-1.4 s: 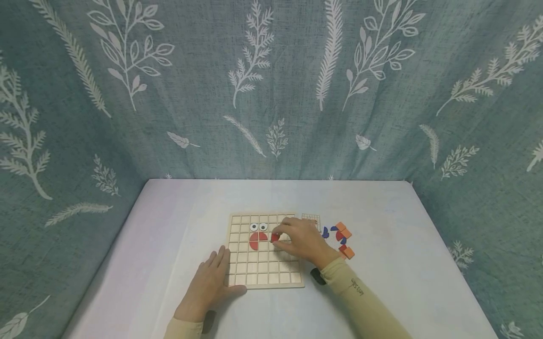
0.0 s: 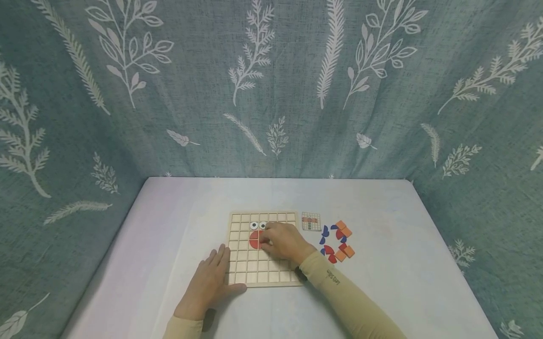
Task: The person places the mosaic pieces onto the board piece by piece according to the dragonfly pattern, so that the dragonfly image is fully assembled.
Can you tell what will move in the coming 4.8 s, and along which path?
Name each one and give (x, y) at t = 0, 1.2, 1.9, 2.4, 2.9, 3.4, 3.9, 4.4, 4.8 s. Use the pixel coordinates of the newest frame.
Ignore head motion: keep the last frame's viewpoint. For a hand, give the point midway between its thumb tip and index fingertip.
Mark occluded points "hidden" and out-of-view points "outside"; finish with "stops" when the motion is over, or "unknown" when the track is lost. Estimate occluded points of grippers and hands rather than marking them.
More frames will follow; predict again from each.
orange square mosaic piece: (346, 232) (346, 232) (347, 232) (347, 232) (346, 230) (322, 228) (298, 227) (276, 230) (272, 235)
right hand: (254, 243) (338, 227) (339, 233) (340, 234) (339, 230) (315, 228) (291, 227) (269, 230) (265, 234)

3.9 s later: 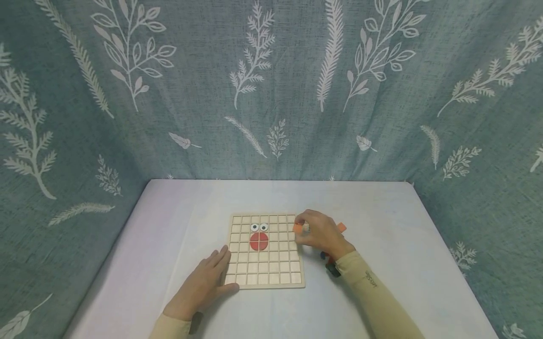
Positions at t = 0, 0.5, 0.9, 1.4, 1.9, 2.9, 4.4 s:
orange square mosaic piece: (298, 229) (277, 232) (273, 237) stops
right hand: (292, 228) (269, 231) (266, 235) (265, 236) (265, 235) (316, 222) (335, 228)

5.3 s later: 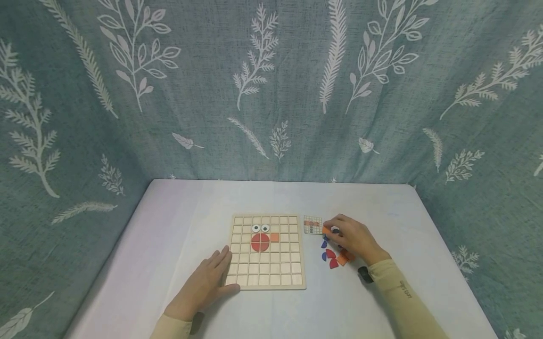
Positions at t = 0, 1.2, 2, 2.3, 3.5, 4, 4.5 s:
orange square mosaic piece: (327, 231) (276, 245) stops
right hand: (318, 230) (267, 243) (265, 247) (265, 247) (341, 237) (344, 253) (343, 255)

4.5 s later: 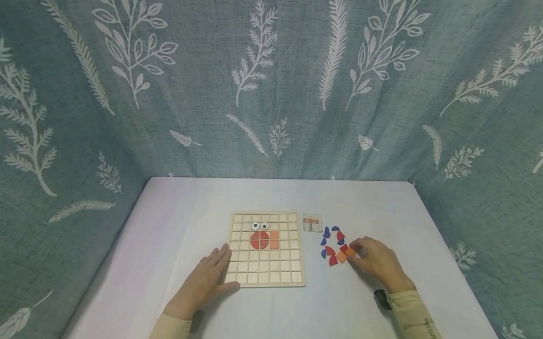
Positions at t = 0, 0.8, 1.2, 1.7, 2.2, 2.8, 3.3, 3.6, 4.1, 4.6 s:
orange square mosaic piece: (350, 252) (343, 244) (323, 236) (291, 231) (258, 231) (246, 234) stops
right hand: (342, 253) (334, 244) (313, 236) (283, 232) (251, 230) (238, 231) (236, 234) (236, 235) (236, 235) (253, 232)

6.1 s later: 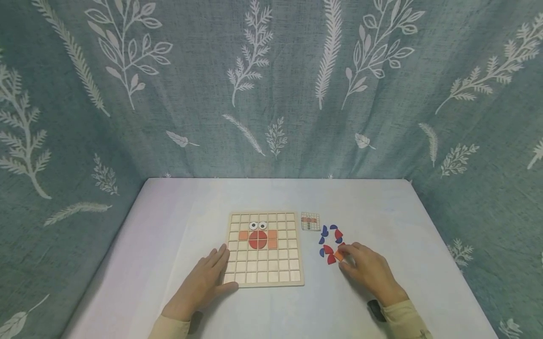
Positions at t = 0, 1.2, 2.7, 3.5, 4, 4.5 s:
orange square mosaic piece: (339, 255) (338, 260) (291, 251) (248, 245) (242, 245) (241, 245)
right hand: (332, 256) (331, 261) (285, 251) (241, 242) (237, 244) (235, 244)

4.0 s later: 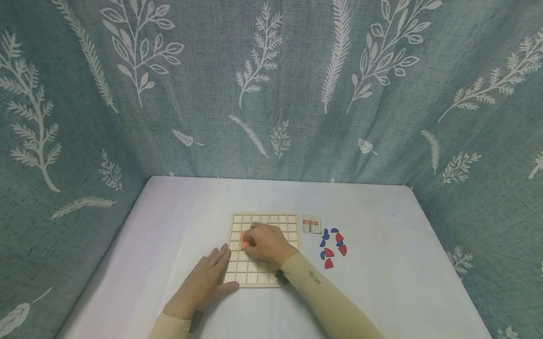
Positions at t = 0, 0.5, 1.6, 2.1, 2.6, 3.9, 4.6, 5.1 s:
red quarter-circle mosaic piece: (343, 250) (343, 250) (343, 250) (343, 250) (344, 248) (329, 247) (295, 235) (287, 233)
right hand: (239, 243) (238, 244) (242, 239) (286, 230) (334, 245) (321, 247) (288, 234) (278, 233)

